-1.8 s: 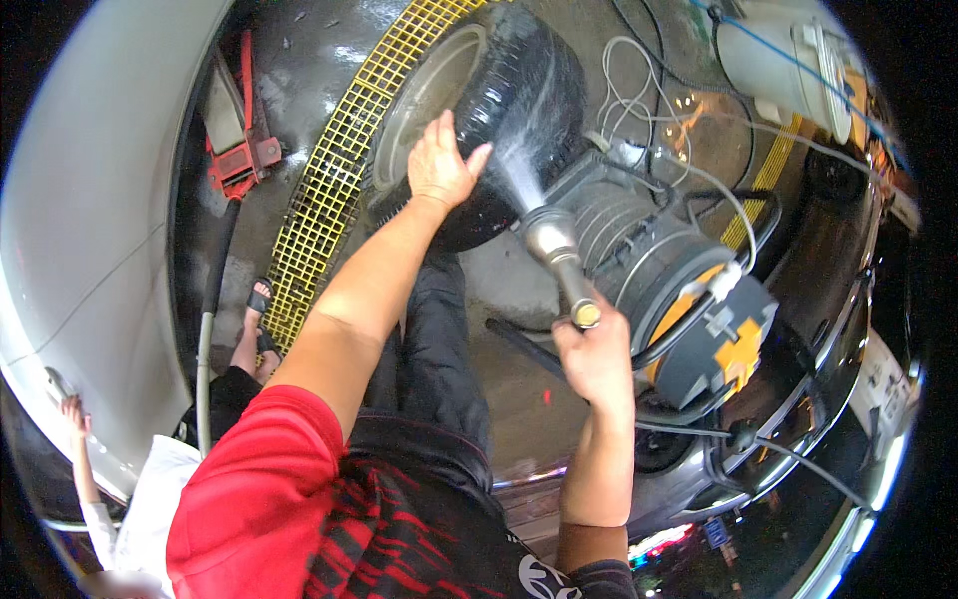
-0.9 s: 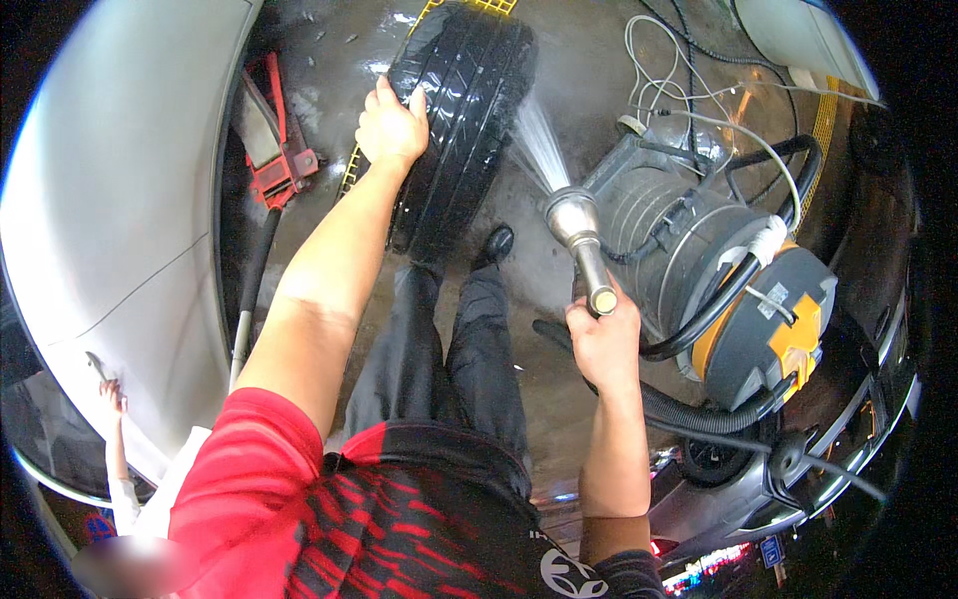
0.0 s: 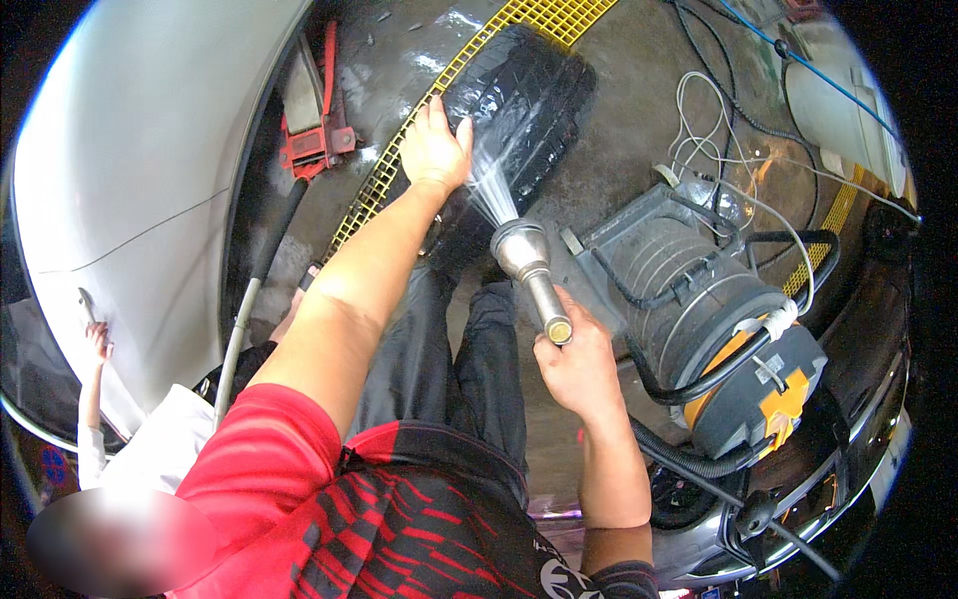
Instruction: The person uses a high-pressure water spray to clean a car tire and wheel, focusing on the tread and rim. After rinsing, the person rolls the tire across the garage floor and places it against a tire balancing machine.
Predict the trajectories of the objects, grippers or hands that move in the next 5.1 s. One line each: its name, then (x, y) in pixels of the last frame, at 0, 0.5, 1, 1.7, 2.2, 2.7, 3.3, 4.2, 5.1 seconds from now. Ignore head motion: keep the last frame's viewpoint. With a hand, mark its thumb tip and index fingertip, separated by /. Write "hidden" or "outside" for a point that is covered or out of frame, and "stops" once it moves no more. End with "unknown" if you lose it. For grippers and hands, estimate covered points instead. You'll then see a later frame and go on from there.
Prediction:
car wheel with black tire and silver rim: (501, 135) (484, 152) (468, 163) (457, 193) (478, 195) (423, 250) (412, 279) (427, 287) (402, 275)
metal water spray gun with hose: (537, 285) (544, 224) (569, 273) (638, 263) (601, 309) (537, 359) (514, 365) (496, 317) (549, 286)
left hand: (468, 122)/(432, 99) (442, 157)/(410, 130) (398, 187)/(371, 161) (436, 133)/(389, 114) (449, 162)/(397, 140) (369, 273)/(334, 262) (367, 304)/(337, 300) (410, 301)/(379, 287) (333, 322)/(318, 308)
right hand: (547, 336)/(554, 286) (564, 280)/(561, 229) (576, 333)/(576, 287) (633, 313)/(631, 298) (598, 363)/(602, 349) (545, 403)/(544, 363) (526, 408)/(524, 371) (515, 367)/(518, 322) (560, 329)/(563, 327)

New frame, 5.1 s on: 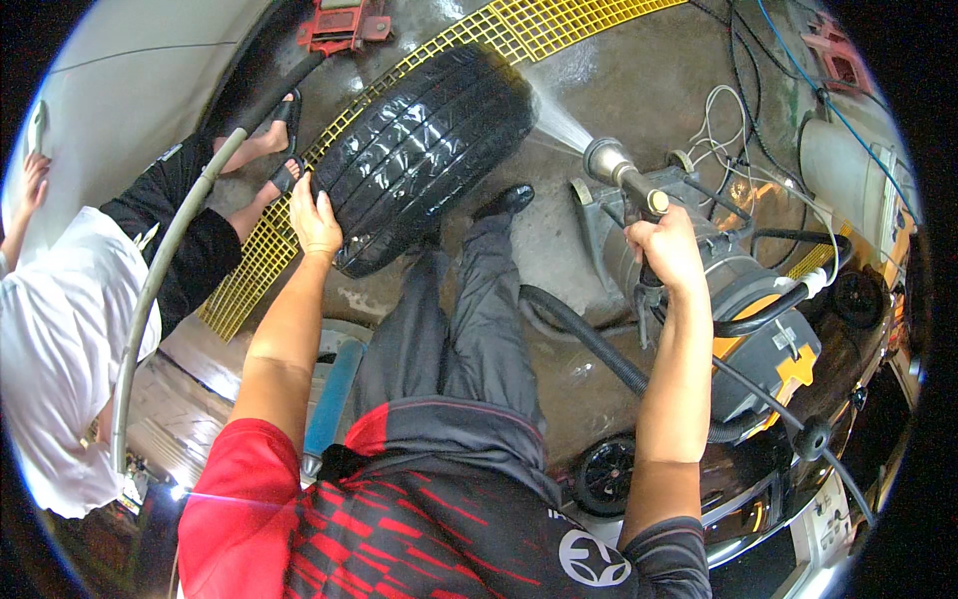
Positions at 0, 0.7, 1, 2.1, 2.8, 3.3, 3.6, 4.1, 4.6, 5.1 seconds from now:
car wheel with black tire and silver rim: (422, 156) (411, 165) (419, 159) (440, 141) (412, 245) (446, 310) (470, 348) (535, 387) (535, 443) (545, 438)
metal water spray gun with hose: (629, 180) (614, 176) (632, 202) (571, 283) (582, 323) (560, 372) (580, 382) (615, 410) (608, 427) (615, 429)
left hand: (322, 192)/(307, 172) (306, 216)/(292, 196) (313, 202)/(297, 182) (397, 107)/(361, 94) (391, 314)/(368, 304) (379, 310)/(362, 308) (463, 373)/(432, 370) (517, 389)/(481, 379) (516, 450)/(492, 456) (515, 456)/(494, 458)
right hand: (632, 229)/(633, 230) (621, 225)/(619, 219) (633, 250)/(630, 251) (569, 323)/(572, 316) (587, 352)/(589, 348) (568, 393)/(572, 390) (588, 401)/(592, 397) (618, 424)/(622, 423) (619, 436)/(622, 435) (625, 437)/(628, 436)

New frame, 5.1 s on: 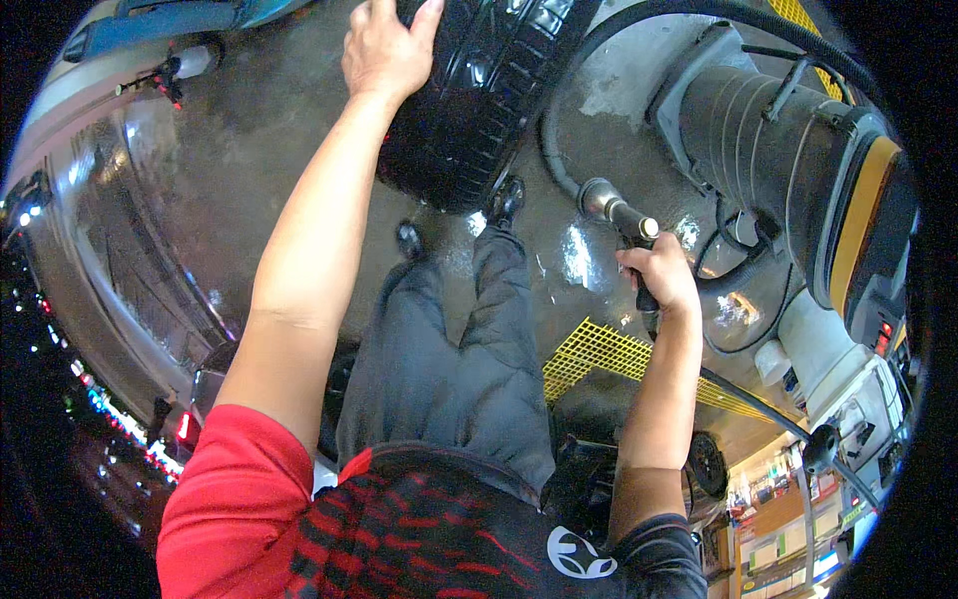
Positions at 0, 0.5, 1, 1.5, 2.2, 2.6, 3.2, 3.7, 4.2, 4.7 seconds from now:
car wheel with black tire and silver rim: (479, 87) (384, 132) (390, 151) (443, 134) (442, 140) (439, 148) (446, 141) stops
metal water spray gun with hose: (621, 214) (593, 215) (544, 119) (470, 53) (382, 204) (451, 239) (481, 250) (586, 216) (601, 185) (629, 167)
left hand: outside (276, 186)/(268, 168) (344, 241)/(359, 226) (390, 235)/(404, 218) (377, 198)/(361, 214) (384, 197)/(357, 199) (392, 194)/(394, 190) (387, 193)/(387, 191) stops
right hand: (622, 253)/(624, 258) (593, 255)/(600, 257) (554, 149)/(560, 149) (491, 90)/(503, 78) (401, 225)/(399, 209) (461, 261)/(459, 239) (490, 278)/(493, 254) (586, 248)/(589, 250) (599, 218)/(600, 214) (627, 203)/(623, 185)

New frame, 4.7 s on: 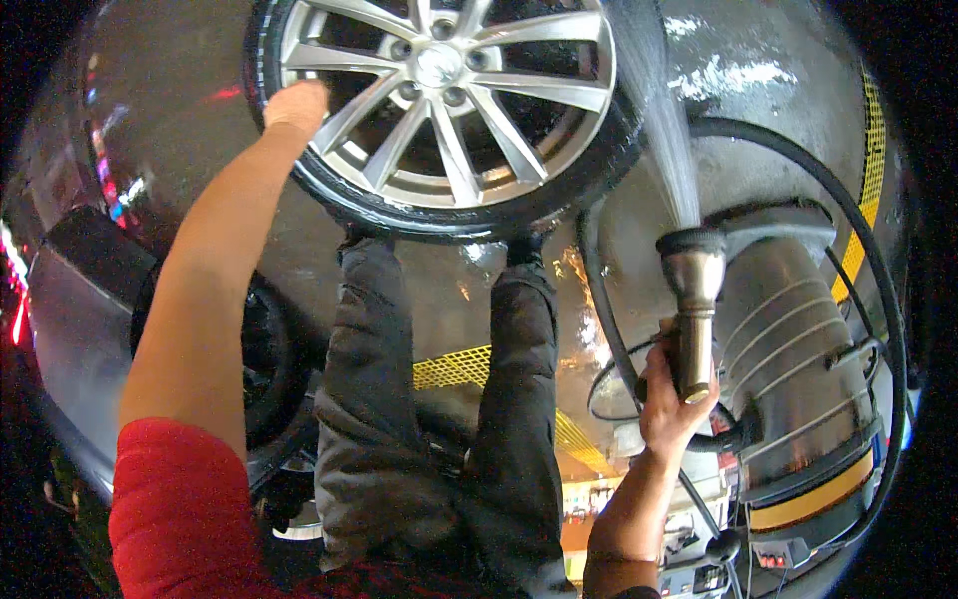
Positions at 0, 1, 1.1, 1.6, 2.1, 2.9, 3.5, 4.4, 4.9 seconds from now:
metal water spray gun with hose: (695, 311) (522, 357) (516, 359) (521, 355) (511, 349) (519, 347) (523, 343) (504, 276) (391, 154)
left hand: (317, 95)/(310, 99) (319, 97)/(320, 94) (322, 95)/(324, 90) (320, 95)/(319, 92) (320, 98)/(321, 96) (325, 95)/(321, 97) (324, 93)/(324, 102) (439, 230)/(433, 236) (441, 223)/(442, 222)
right hand: (658, 352)/(669, 326) (528, 413)/(533, 349) (521, 416)/(525, 351) (525, 409)/(532, 347) (520, 401)/(526, 346) (523, 403)/(532, 344) (529, 401)/(533, 338) (510, 358)/(516, 287) (403, 233)/(418, 219)

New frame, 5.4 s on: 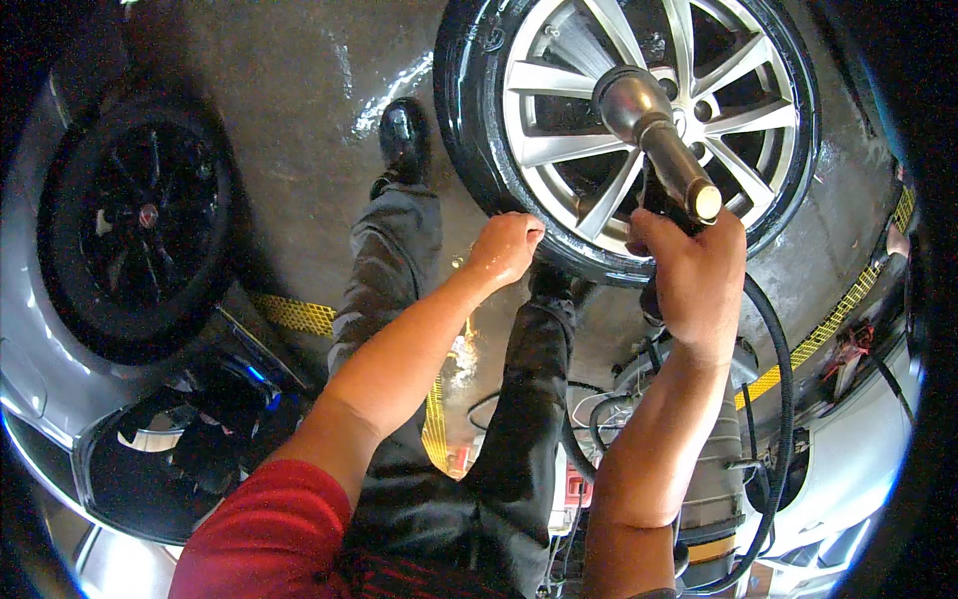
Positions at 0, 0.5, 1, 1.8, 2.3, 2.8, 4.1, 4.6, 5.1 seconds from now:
metal water spray gun with hose: (659, 142) (648, 144) (648, 150) (551, 255) (569, 251) (545, 254) (545, 255) (541, 262) (536, 261)
left hand: (541, 232)/(537, 229) (539, 231)/(536, 229) (537, 227)/(535, 224) (525, 49)/(523, 34) (531, 25)/(521, 24) (488, 38)/(484, 29) (521, 16)/outside stops
right hand: (644, 219)/(651, 209) (632, 214)/(636, 199) (628, 226)/(629, 214) (535, 305)/(535, 305) (551, 302)/(549, 300) (531, 305)/(531, 304) (534, 305)/(529, 299) stops

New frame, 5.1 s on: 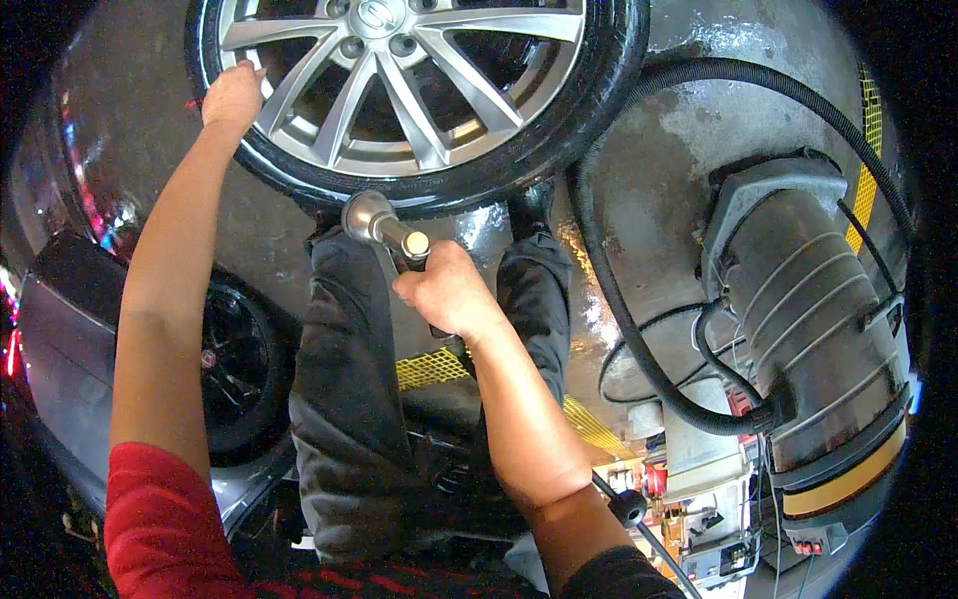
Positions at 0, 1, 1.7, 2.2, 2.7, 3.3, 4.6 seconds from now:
car wheel with black tire and silver rim: (395, 30) (395, 30) (395, 30) (395, 30) (395, 30) (386, 23) (615, 20)
metal water spray gun with hose: (386, 229) (400, 236) (400, 239) (397, 236) (400, 242) (440, 286) (800, 388)
left hand: (260, 71)/(248, 74) (260, 73)/(256, 73) (272, 69)/(255, 76) (268, 76)/(254, 86) (298, 70)/(275, 81) (484, 65)/(455, 70) unknown
right hand: (406, 278)/(412, 272) (416, 289)/(421, 282) (418, 290)/(423, 293) (415, 289)/(416, 284) (415, 289)/(423, 299) (434, 306)/(442, 304) (773, 467)/(780, 392)

